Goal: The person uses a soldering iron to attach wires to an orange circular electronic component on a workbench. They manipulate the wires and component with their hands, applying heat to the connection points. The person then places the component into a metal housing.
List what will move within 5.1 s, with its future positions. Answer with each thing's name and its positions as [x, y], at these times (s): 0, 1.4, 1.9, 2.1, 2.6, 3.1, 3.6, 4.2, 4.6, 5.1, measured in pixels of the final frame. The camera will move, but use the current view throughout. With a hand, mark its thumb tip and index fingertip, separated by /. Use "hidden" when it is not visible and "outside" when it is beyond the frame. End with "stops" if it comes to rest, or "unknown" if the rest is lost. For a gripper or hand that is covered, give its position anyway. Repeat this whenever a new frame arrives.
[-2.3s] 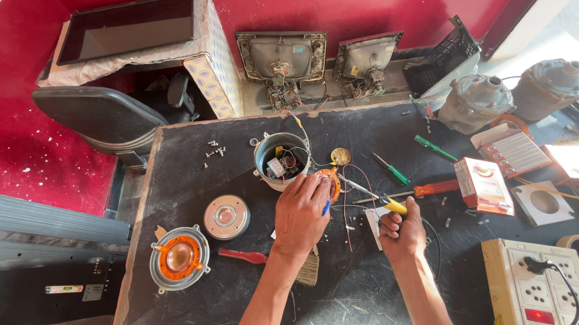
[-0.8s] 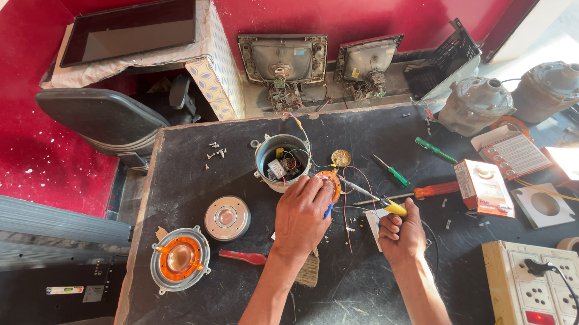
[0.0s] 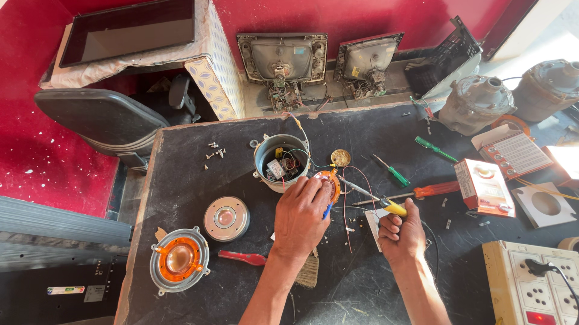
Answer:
yellow soldering iron: [392, 207] [402, 209] [401, 209] [401, 208] [388, 188] [373, 177] [374, 178] [393, 176] [428, 190] [405, 201]
blue solder wire spool: [327, 210] [328, 225] [317, 218] [318, 222] [338, 237] [333, 231] [334, 231] [331, 229] [304, 208] [312, 219]
left hand: [326, 201]/[328, 179] [346, 222]/[338, 225] [339, 208]/[331, 211] [337, 216]/[330, 218] [350, 244]/[341, 219] [342, 240]/[333, 216] [343, 239]/[333, 216] [342, 232]/[334, 221] [319, 201]/[317, 204] [336, 205]/[330, 190]
right hand: [410, 199]/[400, 210] [408, 198]/[403, 214] [405, 198]/[402, 214] [411, 196]/[403, 210] [394, 184]/[389, 180] [370, 173]/[370, 172] [374, 174]/[372, 173] [397, 175]/[397, 171] [463, 181]/[443, 191] [419, 188]/[412, 203]

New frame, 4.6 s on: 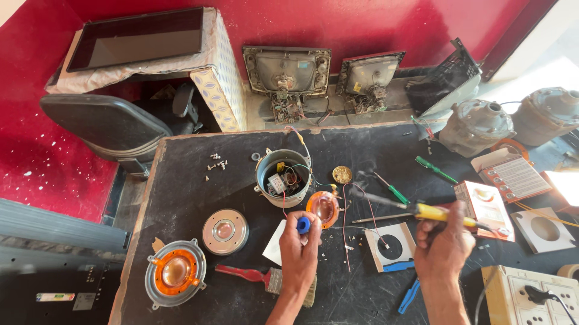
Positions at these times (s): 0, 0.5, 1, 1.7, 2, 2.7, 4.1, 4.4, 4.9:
yellow soldering iron: [427, 211] [404, 221] [399, 222] [395, 227] [391, 227] [390, 226] [387, 229] [388, 230] [397, 228]
blue solder wire spool: [303, 225] [312, 238] [315, 246] [305, 225] [312, 227] [316, 226] [326, 232] [322, 229] [303, 240]
left hand: [319, 219]/[316, 221] [335, 225]/[330, 210] [339, 225]/[337, 214] [341, 218]/[337, 218] [357, 233]/[346, 222] [355, 220]/[349, 221] [364, 232]/[362, 219] [351, 221]/[352, 221] [329, 225]/[323, 233]
right hand: [462, 205]/[442, 213] [418, 208]/[411, 224] [414, 211]/[408, 226] [404, 208]/[408, 242] [399, 210]/[404, 241] [399, 214]/[401, 234] [393, 213]/[397, 237] [394, 215]/[396, 235] [406, 212]/[408, 243]

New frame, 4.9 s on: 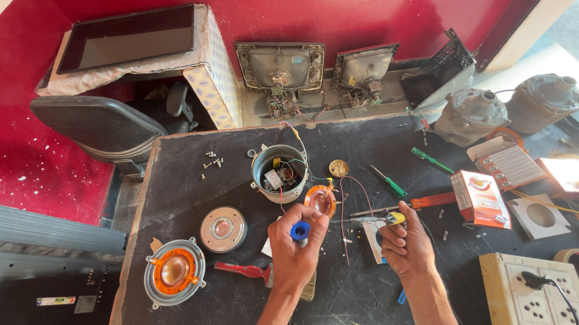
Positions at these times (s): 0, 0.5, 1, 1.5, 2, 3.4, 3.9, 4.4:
blue solder wire spool: [300, 231] [319, 242] [319, 242] [319, 242] [317, 238] stops
left hand: [327, 215]/[321, 223] [344, 228]/[334, 231] [344, 228]/[336, 231] [344, 227]/[336, 231] [341, 225]/[333, 229] [339, 224]/[331, 227] [340, 221]/[331, 226] [336, 228]/[328, 231]

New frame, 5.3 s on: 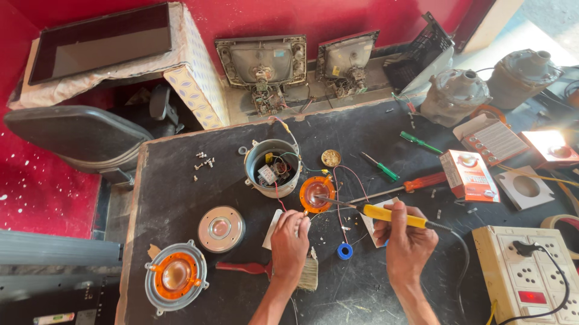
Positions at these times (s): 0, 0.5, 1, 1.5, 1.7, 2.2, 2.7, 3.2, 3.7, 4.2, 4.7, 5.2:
yellow soldering iron: [376, 212] [356, 225] [346, 227] [346, 225] [346, 225] [346, 225] [349, 221] stops
right hand: [400, 205]/[384, 209] [365, 222]/[359, 220] [350, 224]/[348, 220] [352, 223]/[348, 220] [352, 223]/[348, 220] [352, 222]/[348, 220] [358, 217]/[353, 217] stops

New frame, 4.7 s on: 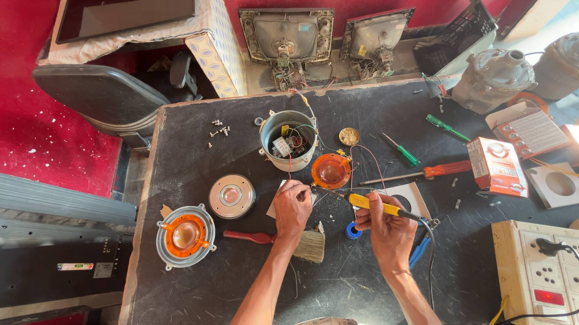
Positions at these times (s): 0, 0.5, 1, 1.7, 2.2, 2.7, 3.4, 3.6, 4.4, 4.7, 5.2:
yellow soldering iron: [361, 201] [361, 201] [361, 200] [378, 199] [398, 196] [404, 195] [400, 194] [395, 191] [385, 191] stops
short red lead wire: [289, 171] [289, 171] [290, 171] [326, 180] stops
thin green lead wire: [325, 147] [325, 147] [325, 147] [325, 147] [325, 147] [310, 130] stops
left hand: [308, 189]/[308, 188] [308, 190]/[308, 188] [308, 189]/[308, 187] [301, 189]/[304, 181] [303, 204]/[306, 194] [346, 150]/[357, 139] [346, 150]/[346, 147] [344, 149]/[346, 145] [339, 149]/[341, 147] stops
right hand: [373, 198]/[366, 195] [374, 197]/[366, 197] [374, 196]/[367, 196] [397, 196]/[386, 195] [413, 195]/[407, 192] [419, 196]/[414, 192] [407, 196]/[404, 191] [399, 195]/[399, 188] [384, 199]/[387, 187] stops

